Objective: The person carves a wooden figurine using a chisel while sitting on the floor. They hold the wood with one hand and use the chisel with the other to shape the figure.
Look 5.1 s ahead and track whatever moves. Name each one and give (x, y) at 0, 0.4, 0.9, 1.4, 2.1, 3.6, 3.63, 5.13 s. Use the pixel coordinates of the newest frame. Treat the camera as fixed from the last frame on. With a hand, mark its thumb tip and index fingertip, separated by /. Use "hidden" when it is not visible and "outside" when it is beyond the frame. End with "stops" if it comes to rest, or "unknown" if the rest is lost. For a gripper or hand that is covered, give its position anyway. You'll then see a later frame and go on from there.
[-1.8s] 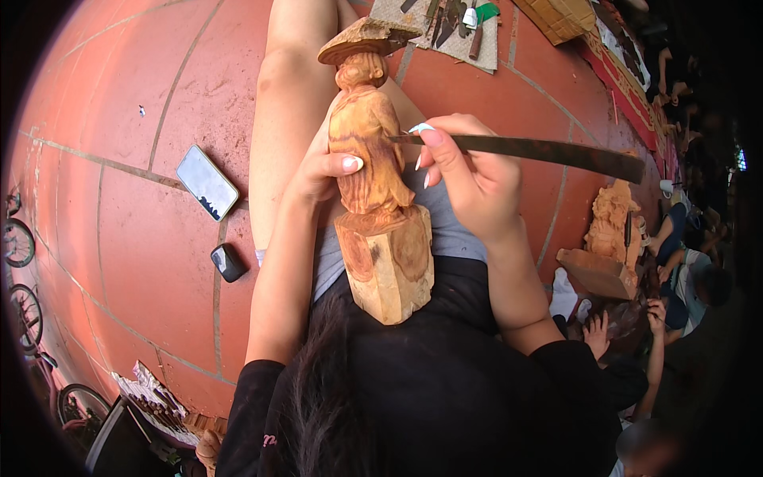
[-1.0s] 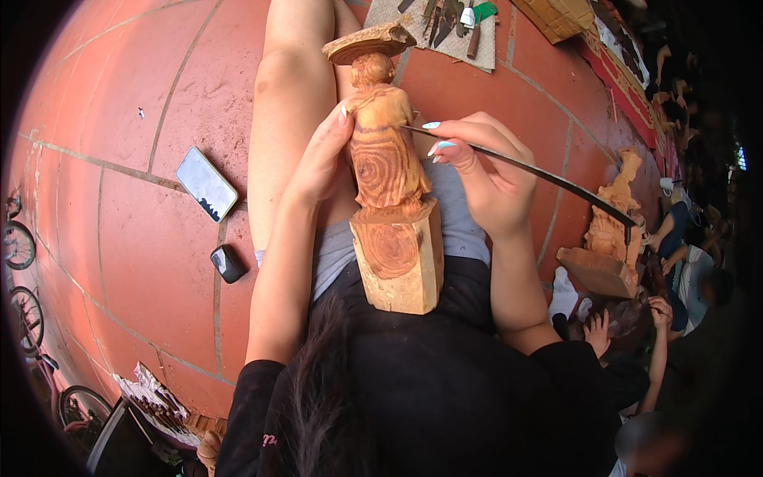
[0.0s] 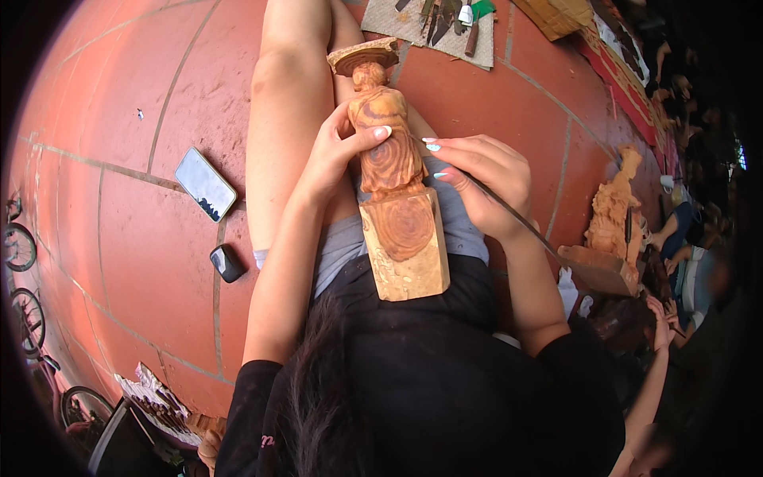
long flat metal chisel: (498, 200) (494, 209) (495, 208) (502, 211) (500, 207) (486, 237) (486, 236) (493, 210)
left hand: (385, 125)/(383, 100) (379, 118)/(382, 101) (376, 116)/(381, 98) (372, 115)/(380, 98) (377, 114)/(380, 100) (375, 111)/(380, 103) (375, 111)/(380, 103) (381, 111)/(382, 102)
right hand: (440, 171)/(441, 154) (434, 186)/(436, 166) (433, 181)/(433, 166) (432, 193)/(432, 180) (431, 188)/(432, 180) (423, 209)/(425, 192) (424, 208)/(425, 192) (434, 199)/(427, 182)

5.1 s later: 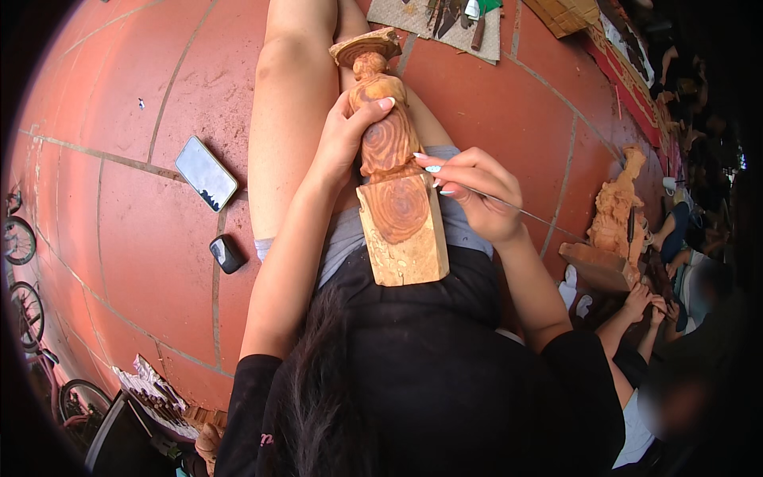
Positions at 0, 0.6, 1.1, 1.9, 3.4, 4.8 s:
carved wooden figurine with hat: (389, 159) (389, 158) (386, 159) (384, 158) (371, 146) (375, 151)
long flat metal chisel: (501, 202) (500, 197) (510, 198) (502, 195) (494, 178) (497, 191)
left hand: (388, 99)/(388, 91) (386, 99)/(386, 91) (383, 101)/(385, 89) (383, 109)/(379, 94) (369, 103)/(373, 92) (368, 105)/(374, 90)
right hand: (441, 189)/(435, 172) (443, 183)/(437, 169) (444, 181)/(437, 169) (441, 179)/(436, 168) (437, 173)/(436, 166) (441, 173)/(440, 168)

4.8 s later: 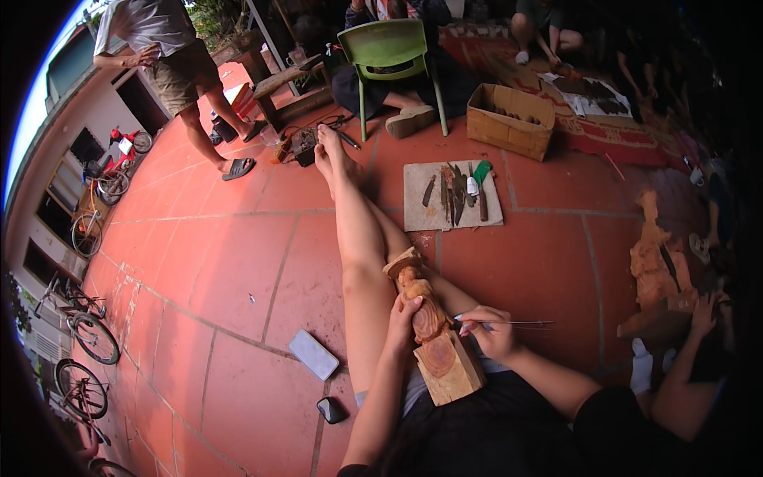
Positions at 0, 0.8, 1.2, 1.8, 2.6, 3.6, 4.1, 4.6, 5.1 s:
long flat metal chisel: (504, 322) (503, 327) (501, 329) (497, 342) (499, 332) (505, 324) (504, 334) (503, 330) (504, 324)

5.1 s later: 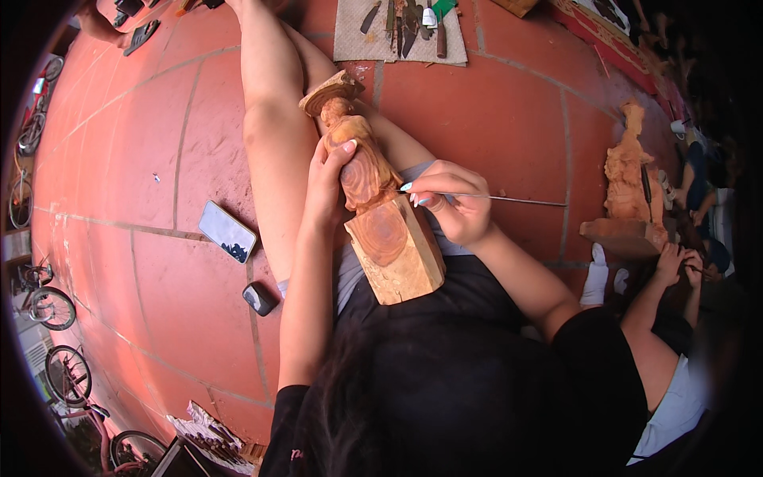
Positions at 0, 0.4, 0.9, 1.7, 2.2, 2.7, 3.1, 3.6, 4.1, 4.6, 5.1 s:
carved wooden figurine with hat: (370, 188) (369, 188) (374, 189) (370, 189) (366, 188) (359, 191) (354, 193) (346, 194) stops
long flat metal chisel: (482, 197) (484, 199) (480, 172) (469, 196) (473, 184) (475, 210) (480, 202) (449, 196) (445, 180) (428, 187) (443, 192)
left hand: (350, 142)/(355, 127) (350, 142)/(356, 127) (320, 133)/(353, 125) (331, 149)/(350, 120) (323, 145)/(347, 120) (308, 142)/(345, 123) (300, 144)/(340, 126) (282, 152)/(335, 124) (282, 150)/(328, 123) (287, 150)/(329, 126) (286, 152)/(335, 127)
right hand: (414, 198)/(414, 187) (418, 195)/(415, 186) (425, 162)/(419, 150) (405, 188)/(411, 169) (404, 189)/(405, 169) (409, 204)/(410, 185) (408, 203)/(407, 187) (388, 200)/(386, 181) (371, 170)/(372, 157) (361, 169)/(363, 162) (369, 177)/(373, 168)

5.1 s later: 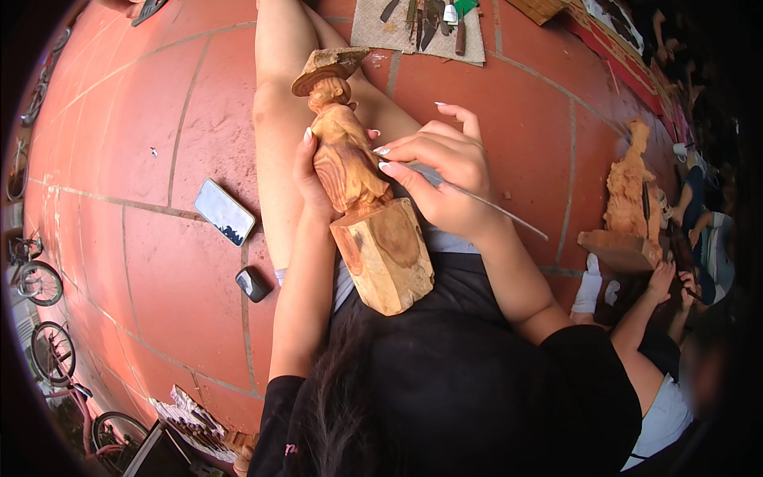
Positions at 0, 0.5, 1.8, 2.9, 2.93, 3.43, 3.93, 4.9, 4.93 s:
long flat metal chisel: (463, 191) (469, 196) (435, 227) (483, 182) (481, 175) (452, 145) (435, 157) (422, 177) (426, 175)
left hand: (298, 133)/(351, 112) (291, 133)/(345, 106) (278, 146)/(342, 104) (315, 161)/(366, 109) (317, 162)/(367, 111) (313, 160)/(362, 113) (300, 167)/(353, 106) (307, 158)/(348, 115) (306, 159)/(350, 116)
right hand: (387, 167)/(393, 159) (395, 178)/(399, 170) (390, 208)/(394, 192) (421, 158)/(420, 146) (421, 152)/(418, 140) (403, 122)/(393, 107) (390, 124)/(384, 119) (374, 135)/(376, 131) (376, 131)/(377, 127)

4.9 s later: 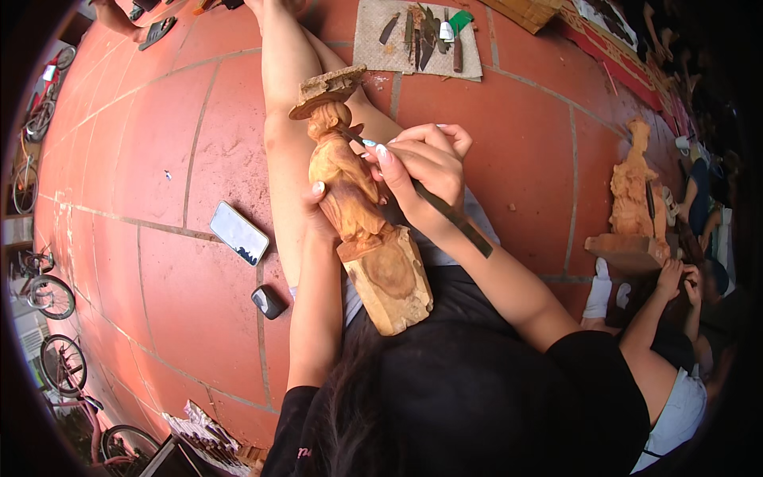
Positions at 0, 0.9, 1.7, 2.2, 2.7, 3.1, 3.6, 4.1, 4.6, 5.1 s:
carved wooden figurine with hat: (354, 206) (362, 203) (385, 197) (385, 195) (385, 195) (386, 197) (383, 196) (387, 196) (383, 188) (372, 193)
long flat metal chisel: (426, 194) (434, 174) (433, 173) (446, 162) (436, 177) (438, 165) (444, 162) (439, 157) (415, 116) (405, 66)
left hand: (315, 184)/(354, 141) (332, 176)/(361, 144) (376, 170)/(368, 136) (377, 171)/(368, 130) (380, 168)/(369, 135) (380, 168)/(370, 133) (380, 168)/(367, 135) (382, 165)/(371, 137) (377, 156)/(369, 136) (334, 146)/(354, 137)
right hand: (377, 156)/(379, 152) (383, 139)/(377, 152) (385, 136)/(394, 153) (397, 127)/(392, 136) (389, 137)/(395, 151) (392, 129)/(400, 147) (394, 129)/(388, 138) (395, 128)/(392, 140) (387, 103)/(389, 120) (352, 85)/(387, 95)

